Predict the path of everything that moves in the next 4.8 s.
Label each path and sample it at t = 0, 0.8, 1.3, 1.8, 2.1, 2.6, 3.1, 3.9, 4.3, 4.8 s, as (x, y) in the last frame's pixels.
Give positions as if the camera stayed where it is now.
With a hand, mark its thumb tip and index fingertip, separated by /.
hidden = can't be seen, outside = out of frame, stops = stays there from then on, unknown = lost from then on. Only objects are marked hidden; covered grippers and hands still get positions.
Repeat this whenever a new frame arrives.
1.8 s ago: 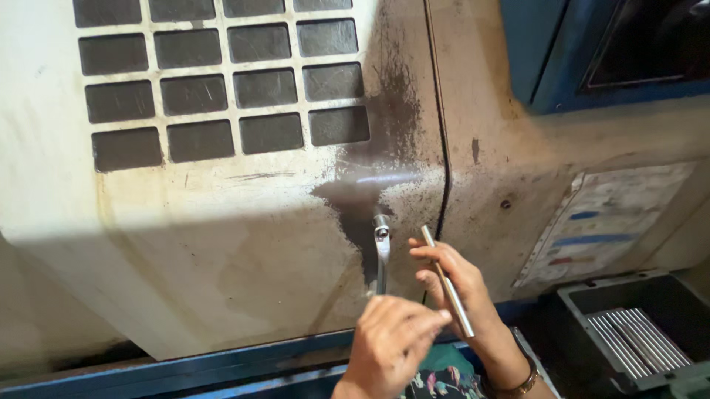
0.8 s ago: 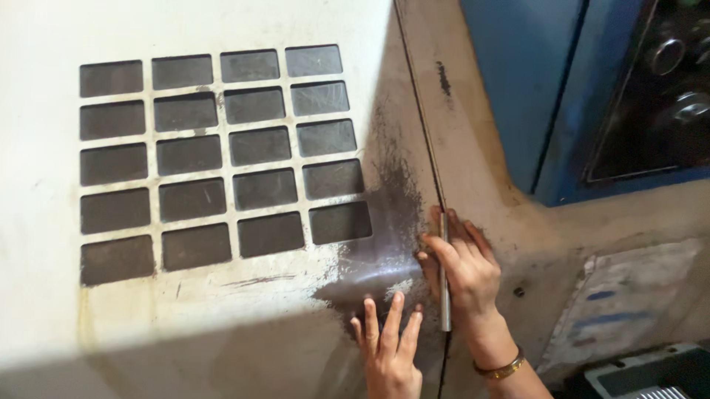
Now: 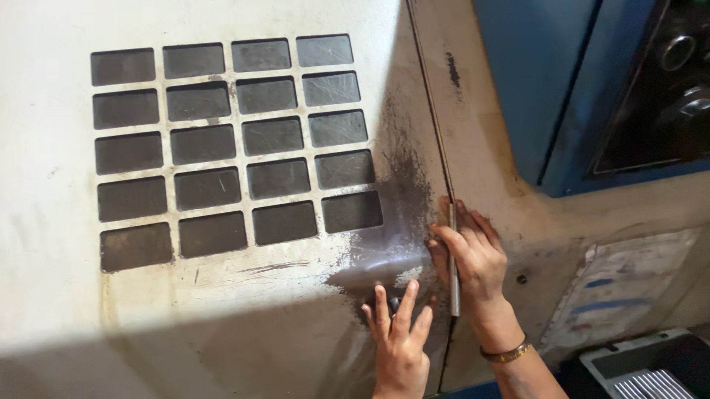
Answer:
sliding machine door with grid window: (248, 227) (248, 227) (248, 227) (248, 227) (248, 227) (248, 227) (248, 227) (255, 229) (242, 226) (225, 225)
steel rod: (454, 259) (455, 258) (455, 258) (456, 258) (457, 257) (458, 258) (459, 258) (468, 257) (491, 249) (550, 236)
left hand: (416, 327)/(430, 309) (419, 325)/(432, 309) (422, 325)/(433, 310) (427, 325)/(434, 315) (427, 326)/(434, 317) (427, 326)/(433, 318) (432, 326)/(435, 318) (426, 329)/(436, 319) (400, 325)/(416, 317) (366, 325)/(383, 306)
right hand: (435, 236)/(439, 225) (437, 233)/(441, 224) (435, 233)/(439, 225) (437, 235)/(441, 225) (437, 234)/(441, 225) (439, 234)/(442, 226) (441, 235)/(444, 226) (450, 234)/(452, 225) (470, 229)/(476, 218) (527, 216)/(530, 202)

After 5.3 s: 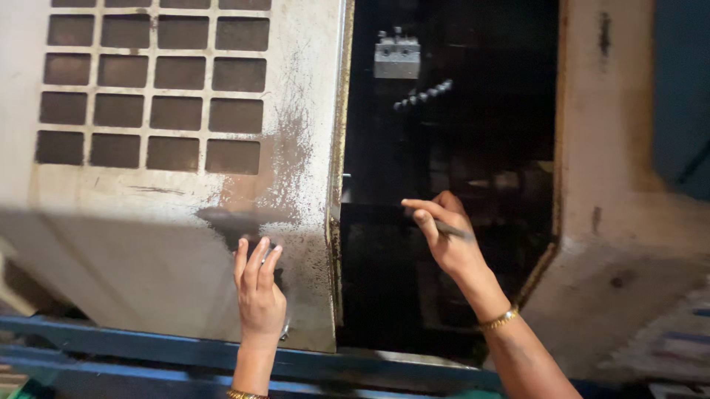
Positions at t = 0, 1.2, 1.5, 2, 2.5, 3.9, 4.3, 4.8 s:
sliding machine door with grid window: (143, 152) (137, 149) stops
steel rod: (439, 225) (404, 184) (390, 179) (392, 173) (371, 174) (361, 170) stops
steel rod: (347, 175) (396, 197) (388, 192) (385, 191) (397, 186) (376, 181) (376, 183) (378, 188)
right hand: (413, 212)/(408, 202) (438, 179)/(414, 172) (420, 169)/(393, 175) (415, 157)/(392, 168) (388, 174)/(389, 179) (356, 183)/(388, 168) stops

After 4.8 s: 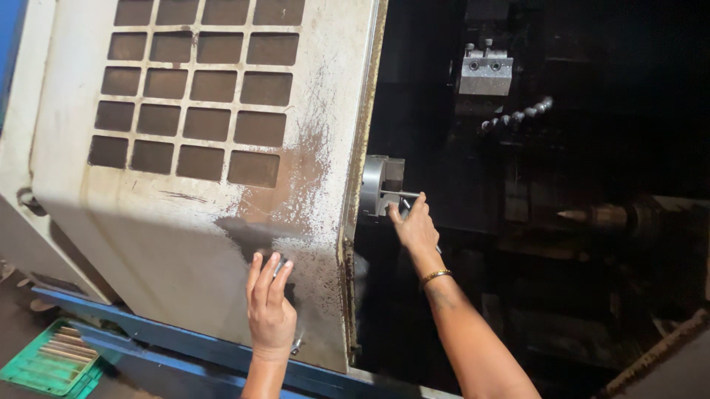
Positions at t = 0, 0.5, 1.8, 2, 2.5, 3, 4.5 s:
sliding machine door with grid window: (174, 160) (177, 152) (219, 150) (232, 153) (279, 160) (295, 167) (359, 207)
steel rod: (412, 211) (410, 212) outside outside (452, 332) (409, 315) outside
left hand: (278, 283)/(289, 263) (274, 283)/(285, 262) (279, 286)/(292, 267) (286, 287)/(298, 270) (316, 302)/(328, 291) (326, 316)/(336, 308) outside/(271, 374)
right hand: (390, 204)/(426, 193) (392, 208)/(422, 198) outside outside (447, 349)/(434, 309) (403, 319)/(397, 301) outside/(300, 383)

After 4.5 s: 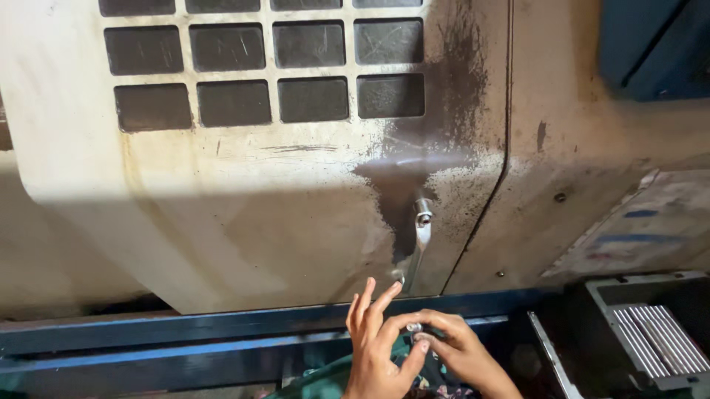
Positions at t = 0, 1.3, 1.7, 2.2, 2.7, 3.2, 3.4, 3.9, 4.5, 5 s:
steel rod: (419, 336) (427, 339) (471, 341) (603, 332) (661, 323) (648, 327) (648, 322) (649, 317) hidden hidden
dark floral cloth: (433, 388) (433, 388) (433, 388) (433, 388) (433, 388) (433, 388) (433, 388) (433, 388) (433, 388) (476, 374)
left hand: (424, 342)/(419, 312) (426, 327)/(433, 326) (471, 336)/(476, 329) (614, 335)/(630, 301) (648, 361)/(660, 324) (648, 364)/(660, 322) (647, 363)/(660, 322) (644, 360)/(658, 320) (632, 365)/(652, 328) outside/(513, 386)
right hand: (418, 335)/(411, 316) (415, 341)/(406, 329) (459, 345)/(451, 330) (623, 334)/(614, 309) (642, 306)/(642, 303) (655, 321)/(657, 314) (650, 311)/(637, 290) (658, 312)/(638, 289) (669, 316)/(672, 301) (662, 331)/(675, 316)

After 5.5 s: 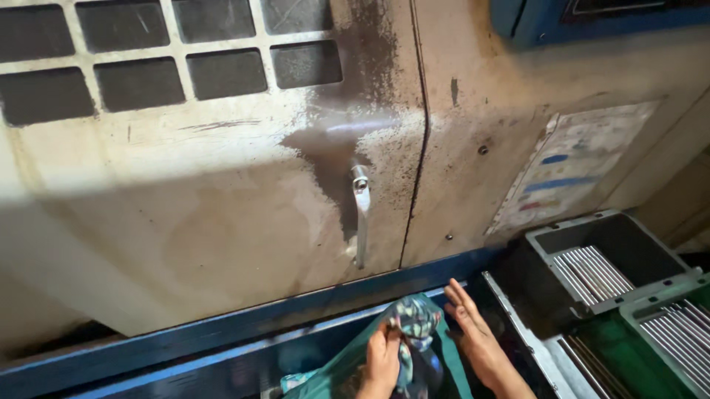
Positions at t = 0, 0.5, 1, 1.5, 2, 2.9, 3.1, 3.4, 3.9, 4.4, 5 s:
steel rod: hidden hidden hidden hidden hidden hidden hidden hidden (579, 363) (528, 315) (461, 304)
dark floral cloth: (415, 338) (447, 332) (409, 321) (400, 326) (404, 330) (396, 336) stops
left hand: (398, 331)/(404, 326) (449, 372)/(430, 313) (408, 342)/(395, 318) (400, 323)/(400, 312) (398, 323)/(389, 310) (448, 382)/(443, 343) (497, 369)/(504, 334) (537, 390)/(552, 360) (544, 380)/(563, 351) (512, 345)/(510, 298) (466, 353)/(468, 340)
right hand: (462, 307)/(453, 287) (446, 321)/(435, 303) (408, 364)/(399, 335) (398, 360)/(390, 361) (431, 331)/(419, 321) (458, 345)/(452, 320) (507, 331)/(507, 309) (568, 345)/(563, 326) (559, 341)/(564, 327) (542, 300)/(548, 278) (456, 297)/(454, 272)

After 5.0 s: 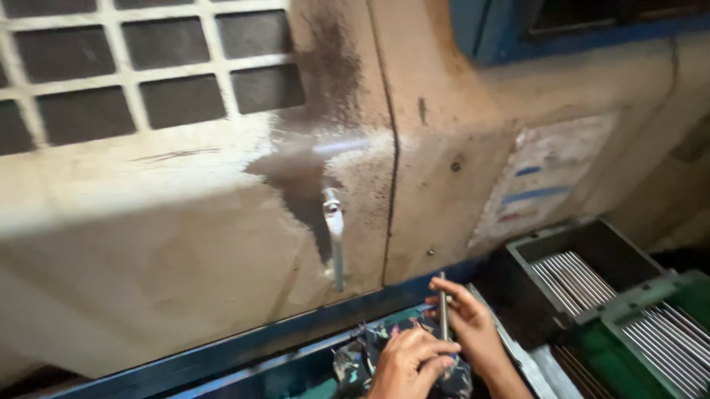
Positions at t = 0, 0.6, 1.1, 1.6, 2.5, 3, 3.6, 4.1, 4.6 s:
steel rod: (444, 315) (386, 278) (340, 247) stops
left hand: (450, 365)/(451, 351) (357, 302)/(359, 290) (345, 248)/(300, 209) (343, 250)/(316, 223) (355, 252)/(329, 225) (356, 253)/(324, 223) stops
right hand: (438, 308)/(436, 282) (353, 279)/(350, 245) (304, 253)/(298, 227) (314, 246)/(303, 226) (310, 237)/(304, 221) stops

